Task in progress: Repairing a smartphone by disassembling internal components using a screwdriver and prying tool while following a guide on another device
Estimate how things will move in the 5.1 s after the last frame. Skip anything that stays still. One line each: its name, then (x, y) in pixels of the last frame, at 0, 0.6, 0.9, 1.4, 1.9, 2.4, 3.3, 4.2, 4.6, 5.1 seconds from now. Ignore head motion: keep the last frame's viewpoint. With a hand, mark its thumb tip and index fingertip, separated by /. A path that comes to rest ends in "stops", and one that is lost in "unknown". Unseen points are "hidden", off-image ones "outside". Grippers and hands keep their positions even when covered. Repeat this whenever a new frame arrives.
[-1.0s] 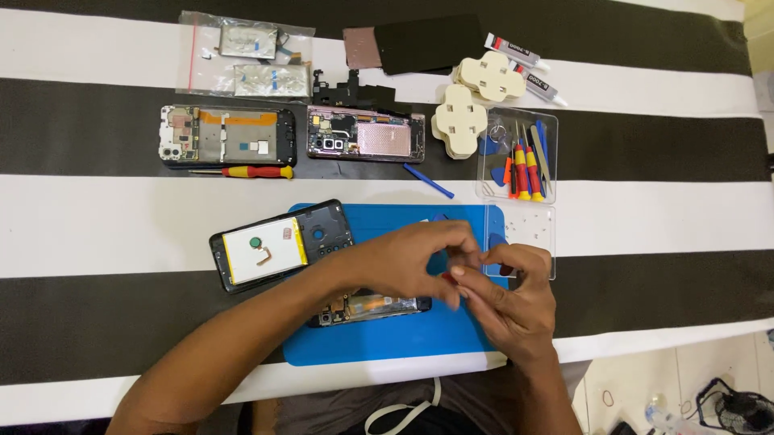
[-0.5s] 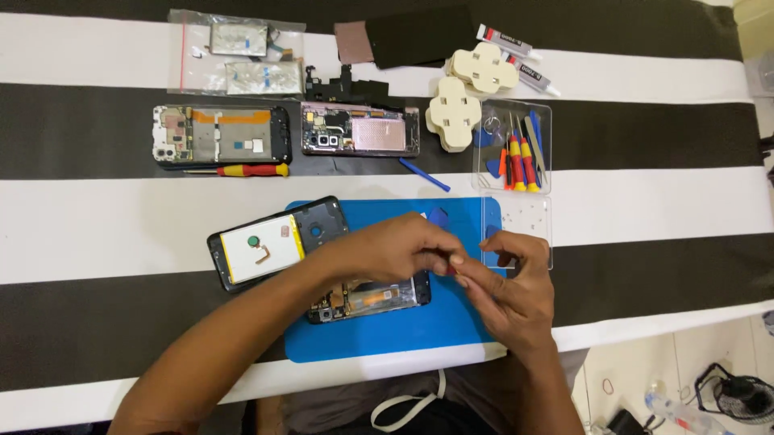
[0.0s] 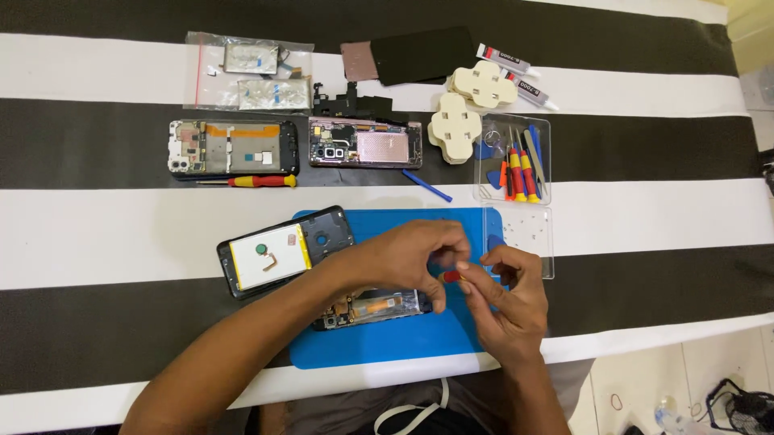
red and yellow screwdriver: (451, 277) (452, 275) (446, 270) (441, 263) (442, 263) (471, 256) (453, 273) (471, 286) (467, 285) (458, 287)
dark metal tweezers: hidden hidden (474, 297) (462, 295) (465, 298) (537, 289) (483, 300) hidden hidden hidden
left hand: (444, 317)/(453, 269) (449, 294)/(451, 280) (444, 292)/(451, 280) (438, 287)/(447, 275) (446, 289)/(451, 268) (488, 273)/(486, 260) (456, 295)/(464, 272) (423, 292)/(430, 268) (425, 293)/(429, 269) (428, 289)/(437, 270)
right hand: (466, 278)/(464, 262) (468, 282)/(471, 255) (476, 308)/(479, 285) (450, 296)/(449, 282) (449, 289)/(446, 289) (527, 278)/(523, 280) (459, 296)/(472, 252) (469, 288)/(489, 266) (467, 288)/(486, 267) (455, 292)/(463, 275)

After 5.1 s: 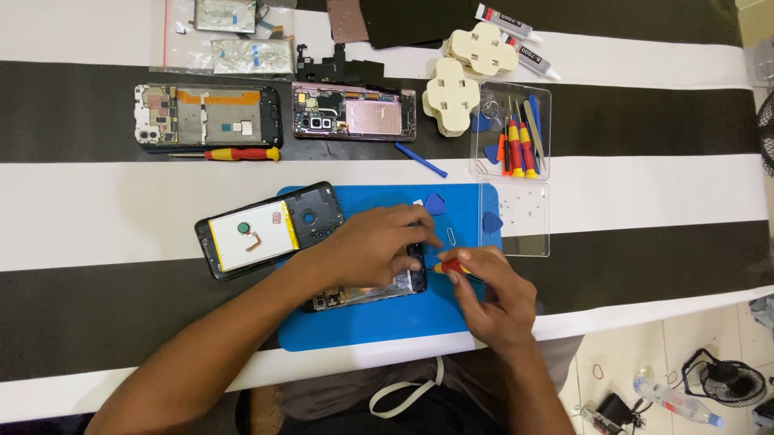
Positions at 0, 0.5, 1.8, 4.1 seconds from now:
left hand: (420, 268)/(430, 249) (456, 291)/(463, 257) (444, 289)/(454, 258) outside
right hand: (448, 271)/(457, 254) (464, 282)/(465, 262) (456, 271)/(448, 259) (463, 277)/(457, 257)

